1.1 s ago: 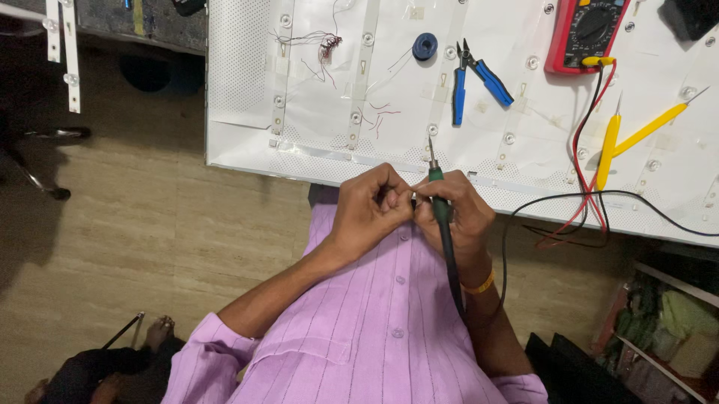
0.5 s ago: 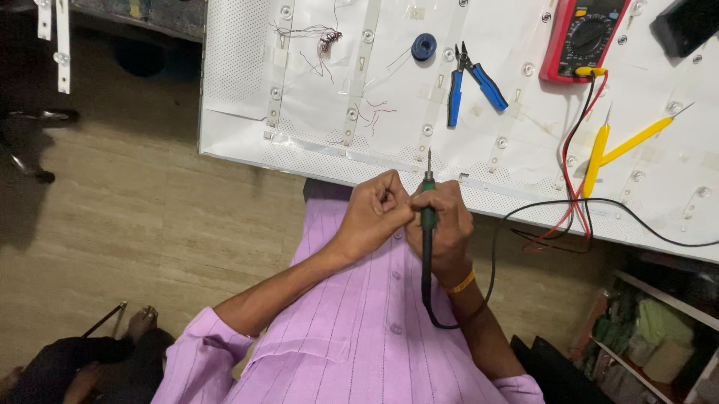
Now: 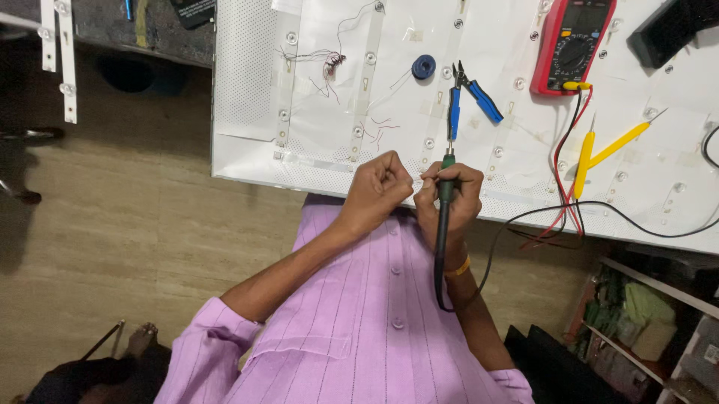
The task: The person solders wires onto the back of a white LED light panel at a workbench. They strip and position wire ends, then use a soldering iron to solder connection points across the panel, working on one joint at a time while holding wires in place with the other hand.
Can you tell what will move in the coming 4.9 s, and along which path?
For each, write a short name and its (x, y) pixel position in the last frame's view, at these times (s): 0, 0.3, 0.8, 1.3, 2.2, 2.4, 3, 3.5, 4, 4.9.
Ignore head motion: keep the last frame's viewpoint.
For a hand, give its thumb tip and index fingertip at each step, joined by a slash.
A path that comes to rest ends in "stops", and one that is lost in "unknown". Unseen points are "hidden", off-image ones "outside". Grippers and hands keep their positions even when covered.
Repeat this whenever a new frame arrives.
green and black soldering iron: (446, 193) (416, 172) (419, 180) (450, 206) (402, 146) (422, 147) (416, 147) (410, 145) (409, 145) (472, 168)
short thin wire piece: (417, 180) (398, 156) (396, 173) (391, 158) (377, 128) (379, 100) (386, 94) stops
left hand: (409, 180)/(398, 184) (395, 157)/(395, 154) (392, 169)/(387, 170) (379, 156)/(376, 158) (370, 128)/(370, 129) (374, 99)/(370, 97) (382, 89)/(383, 93) (383, 90)/(384, 94) (383, 87)/(385, 91) (380, 93)/(381, 94)
right hand: (424, 179)/(441, 171) (404, 156)/(418, 151) (419, 166)/(429, 158) (439, 188)/(453, 186) (385, 139)/(394, 132) (409, 138)/(421, 127) (406, 139)/(416, 126) (400, 138)/(408, 124) (399, 136)/(405, 122) (462, 174)/(478, 166)

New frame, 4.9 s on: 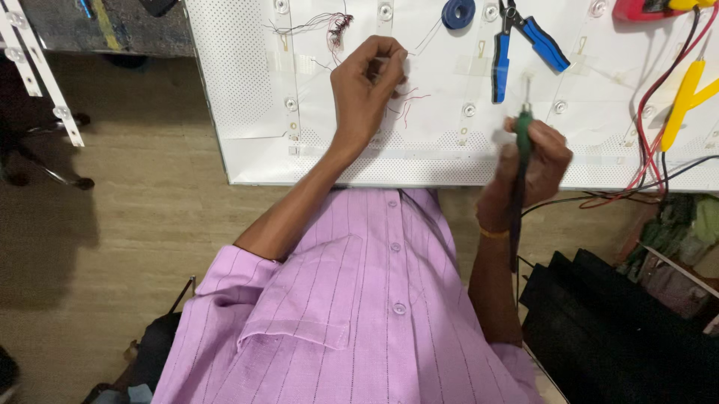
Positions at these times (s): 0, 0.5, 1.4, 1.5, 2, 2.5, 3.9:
green and black soldering iron: (524, 140) (612, 274) (366, 126) (362, 128) (356, 130) (356, 129) (396, 141)
short thin wire piece: (409, 53) (269, 105) (294, 127) (293, 128) (292, 129) (293, 130) (295, 134)
left hand: (400, 54)/(402, 55) (264, 111)/(263, 108) (294, 134)/(288, 132) (294, 136)/(288, 133) (294, 135)/(286, 132) (294, 136)/(287, 131) (297, 147)/(291, 146)
right hand: (511, 149)/(532, 136) (614, 264)/(624, 257) (347, 131)/(344, 118) (345, 133)/(340, 120) (340, 138)/(329, 125) (340, 137)/(330, 126) (378, 145)/(383, 132)

